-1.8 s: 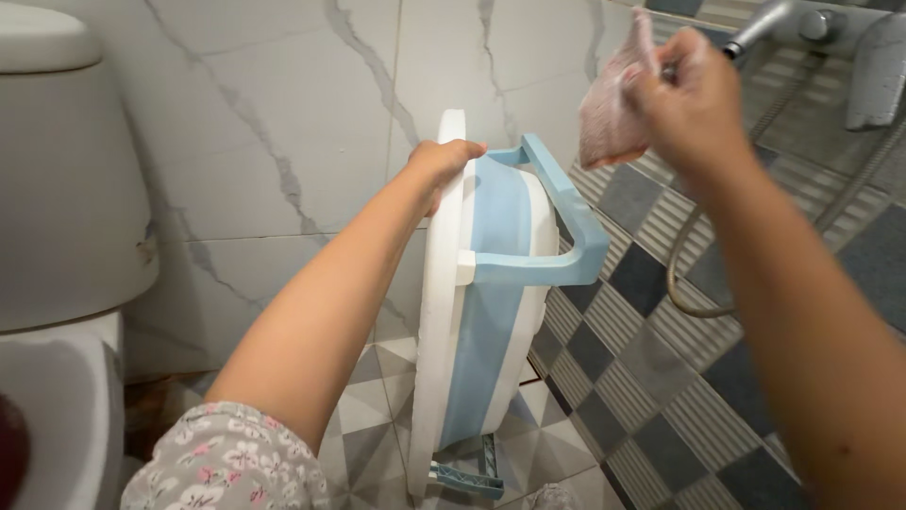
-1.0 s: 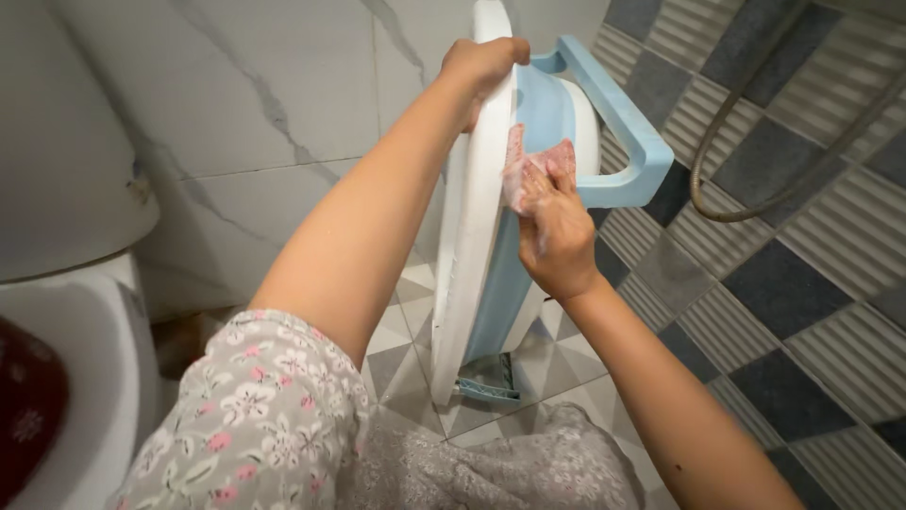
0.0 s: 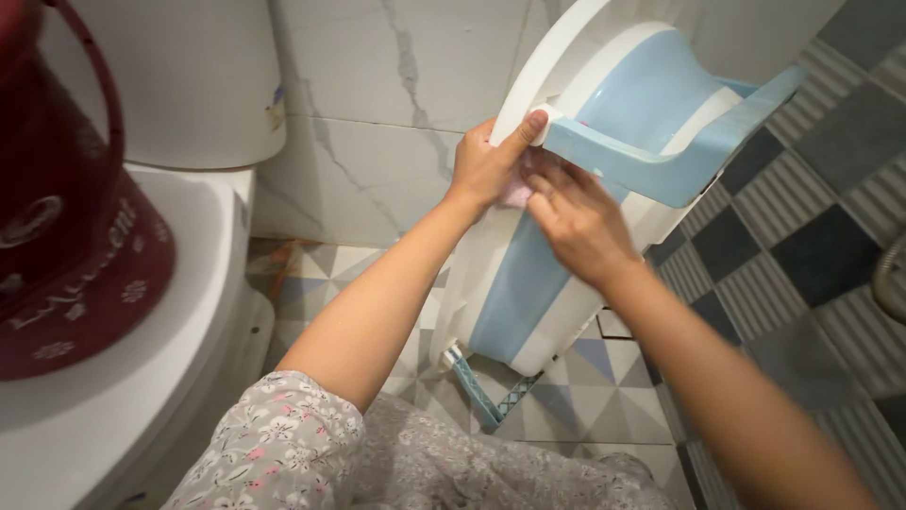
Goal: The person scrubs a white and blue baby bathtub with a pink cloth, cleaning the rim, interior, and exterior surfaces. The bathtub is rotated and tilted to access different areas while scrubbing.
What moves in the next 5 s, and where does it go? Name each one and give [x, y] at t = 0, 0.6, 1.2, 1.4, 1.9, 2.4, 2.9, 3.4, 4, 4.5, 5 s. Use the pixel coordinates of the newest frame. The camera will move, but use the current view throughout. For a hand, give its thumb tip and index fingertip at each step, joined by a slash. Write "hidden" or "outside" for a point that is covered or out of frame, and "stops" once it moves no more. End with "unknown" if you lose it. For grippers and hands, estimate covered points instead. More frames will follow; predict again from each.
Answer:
white and blue baby bathtub: [566, 205] [593, 185] [601, 196] [601, 203] [604, 205] [601, 209] [605, 215] [604, 205] [605, 198] [601, 206] [597, 212]
pink cloth: [524, 184] [540, 179] [533, 219] [534, 223] [544, 188] [548, 211] [576, 178] [557, 201] [495, 289] [628, 160] [664, 134]
left hand: [539, 119]/[536, 138] [534, 151]/[531, 168] [536, 153]/[532, 176] [536, 158]/[529, 183] [541, 160]/[535, 180] [552, 169]/[547, 180] [555, 169]/[553, 178] [556, 164]/[553, 174] [553, 157]/[551, 165] [555, 161]/[548, 172] [568, 160]/[552, 184]
right hand: [537, 221]/[533, 211] [534, 216]/[525, 194] [538, 234]/[529, 213] [538, 239]/[529, 214] [561, 208]/[555, 184] [547, 242]/[548, 233] [583, 219]/[576, 191] [561, 250]/[557, 226] [512, 309]/[498, 278] [631, 208]/[628, 164] [655, 166]/[647, 139]

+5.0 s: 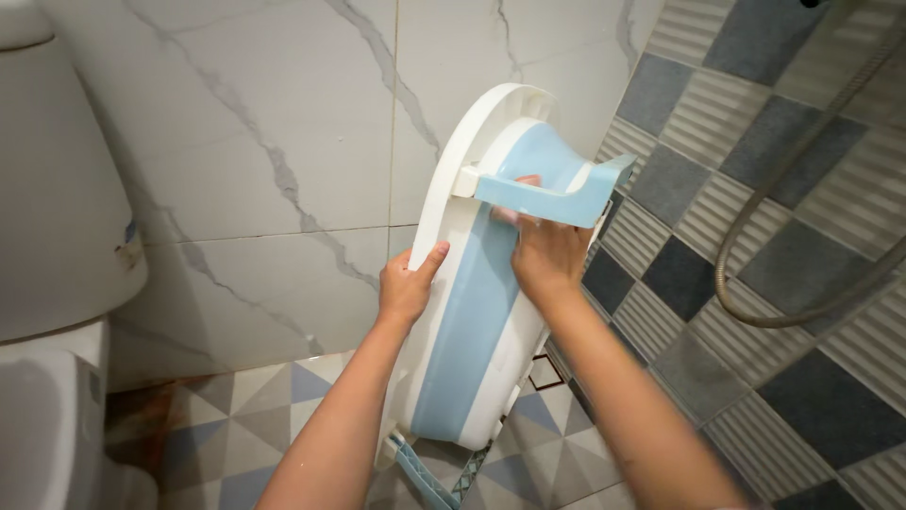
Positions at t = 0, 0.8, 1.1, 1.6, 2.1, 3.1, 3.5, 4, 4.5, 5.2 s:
white and blue baby bathtub: [484, 283] [491, 282] [493, 273] [499, 272] [495, 292] [495, 304] [509, 294] [483, 277] [465, 267] [462, 268]
pink cloth: [515, 210] [500, 287] [544, 182] [530, 172] [494, 286] [492, 210] [557, 128] [566, 167] [587, 166] [571, 156]
left hand: [445, 244]/[439, 266] [448, 241]/[440, 260] [455, 247]/[442, 273] [459, 251]/[447, 272] [455, 258]/[446, 273] [461, 225]/[455, 215] [509, 142]/[498, 145] [439, 142]/[433, 145] [403, 137]/[404, 142] [403, 145]/[401, 150]
right hand: [517, 236]/[503, 216] [523, 295]/[506, 266] [524, 234]/[518, 198] [531, 215]/[522, 183] [514, 308]/[491, 278] [528, 250]/[517, 228] [568, 152]/[552, 140] [578, 167]/[566, 155] [579, 166]/[582, 152] [578, 172]/[575, 147]

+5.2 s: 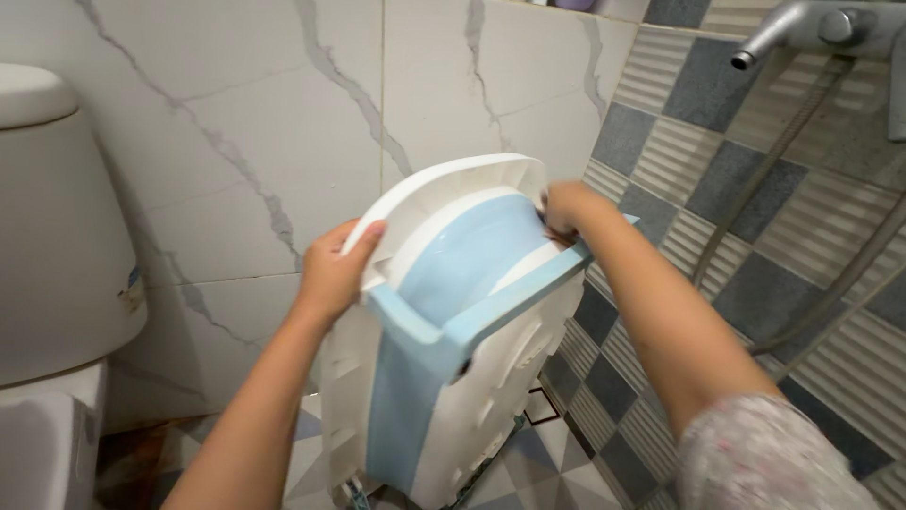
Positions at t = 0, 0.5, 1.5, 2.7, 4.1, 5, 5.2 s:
white and blue baby bathtub: [446, 337] [442, 339] [418, 292] [407, 310] [404, 310] [408, 366] [413, 368]
pink cloth: [552, 224] [432, 266] [526, 204] [536, 328] [568, 484] [591, 508] [566, 484]
left hand: [380, 230]/[383, 231] [375, 218]/[377, 226] [316, 85]/[305, 86] [447, 379]/[423, 300] [420, 403]/[398, 320] [406, 425]/[449, 389] [406, 425]/[447, 389]
right hand: [559, 239]/[555, 215] [449, 223]/[454, 218] [517, 211]/[515, 203] [538, 306]/[536, 298] [545, 398]/[540, 387] outside [555, 498]/[567, 488]

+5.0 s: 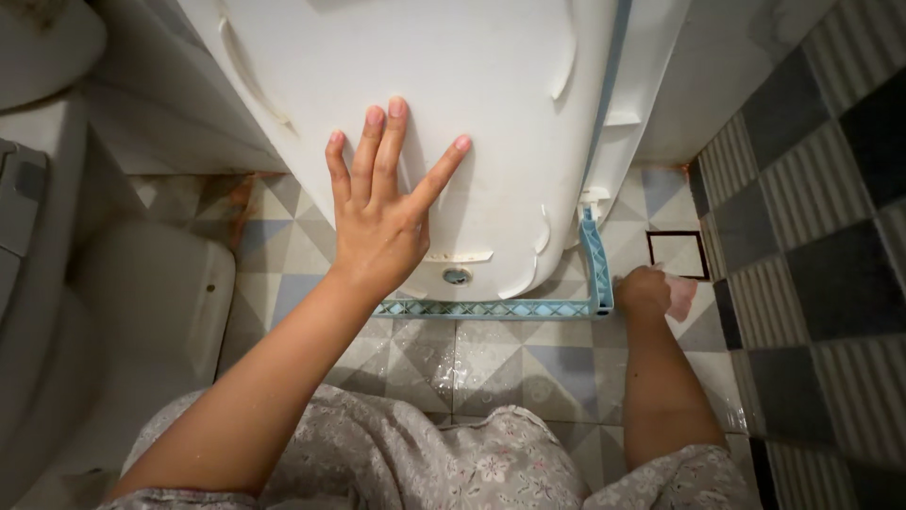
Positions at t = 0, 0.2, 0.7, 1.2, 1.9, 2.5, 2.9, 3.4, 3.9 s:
white and blue baby bathtub: [425, 92] [434, 96] outside outside outside outside outside outside outside
pink cloth: [677, 295] [654, 265] [735, 96] outside [628, 61] [634, 44] outside outside [695, 3]
left hand: [399, 181]/[461, 136] [401, 180]/[462, 136] [461, 173]/[432, 76] [454, 181]/[418, 73] [458, 173]/[429, 71] [436, 176]/[407, 76] [448, 171]/[423, 76] [453, 175]/[433, 79] [460, 192]/[456, 106]
right hand: [620, 291]/[634, 285] [635, 274]/[657, 267] [769, 97]/[760, 71] outside [624, 45]/[620, 42] [617, 48]/[618, 42] outside outside [657, 77]/[668, 19]

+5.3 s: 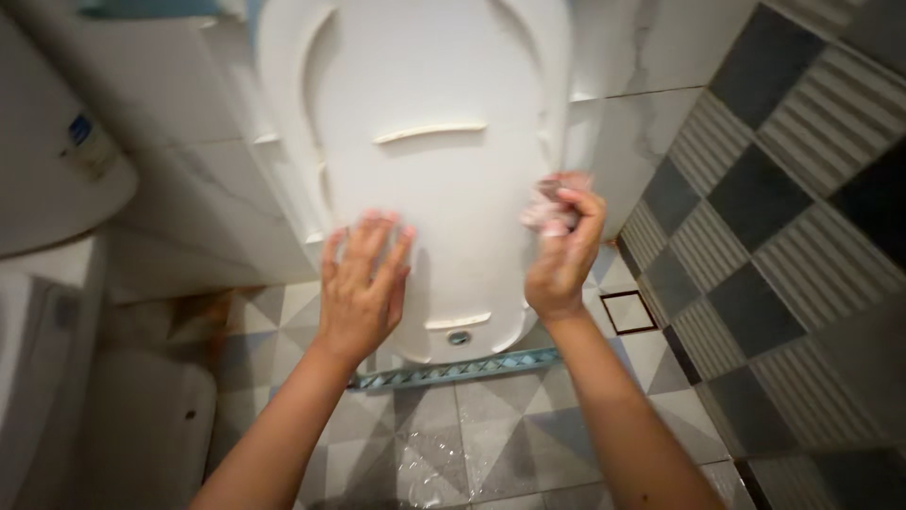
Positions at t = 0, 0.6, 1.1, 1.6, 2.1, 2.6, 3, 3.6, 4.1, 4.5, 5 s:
white and blue baby bathtub: [422, 156] [430, 141] [430, 146] [433, 150] [439, 114] [449, 112] [480, 90] [432, 87] [429, 76] stops
pink cloth: [555, 203] [475, 255] [473, 286] [448, 268] [414, 223] [370, 226] [341, 207] [342, 50] [411, 64] [398, 122] [355, 146]
left hand: [404, 271]/[399, 226] [385, 262]/[350, 231] [378, 257]/[346, 227] [385, 264]/[354, 235] [373, 254]/[345, 227] [380, 259]/[362, 232] [392, 271]/[379, 226] [439, 185]/[335, 148] [438, 180]/[345, 153] [430, 190]/[348, 154] [438, 185]/[355, 161]
right hand: [551, 230]/[552, 208] [463, 249]/[472, 244] [462, 296]/[455, 262] [456, 282]/[428, 262] [432, 251]/[393, 246] [412, 238]/[377, 233] [391, 235]/[354, 221] [388, 128]/[337, 118] [404, 91]/[387, 82] [400, 103]/[409, 102] [392, 135]/[358, 119]

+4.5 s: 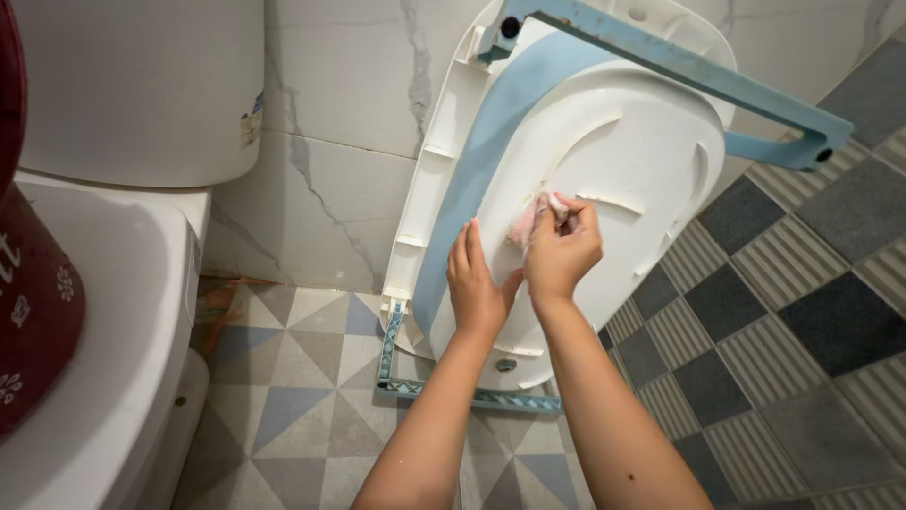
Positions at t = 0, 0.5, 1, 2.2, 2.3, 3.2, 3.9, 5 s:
pink cloth: [532, 221] [499, 225] [516, 208] [534, 238] [558, 212] [532, 236] [623, 123] [551, 118]
left hand: [515, 274]/[469, 223] [523, 273]/[470, 229] stops
right hand: [542, 210]/[547, 212] [531, 230]/[512, 209] [547, 224]/[545, 210] [565, 245]/[552, 223] [594, 226]/[580, 204] [544, 269]/[560, 237] [607, 174]/[608, 139] [551, 151]/[554, 112]

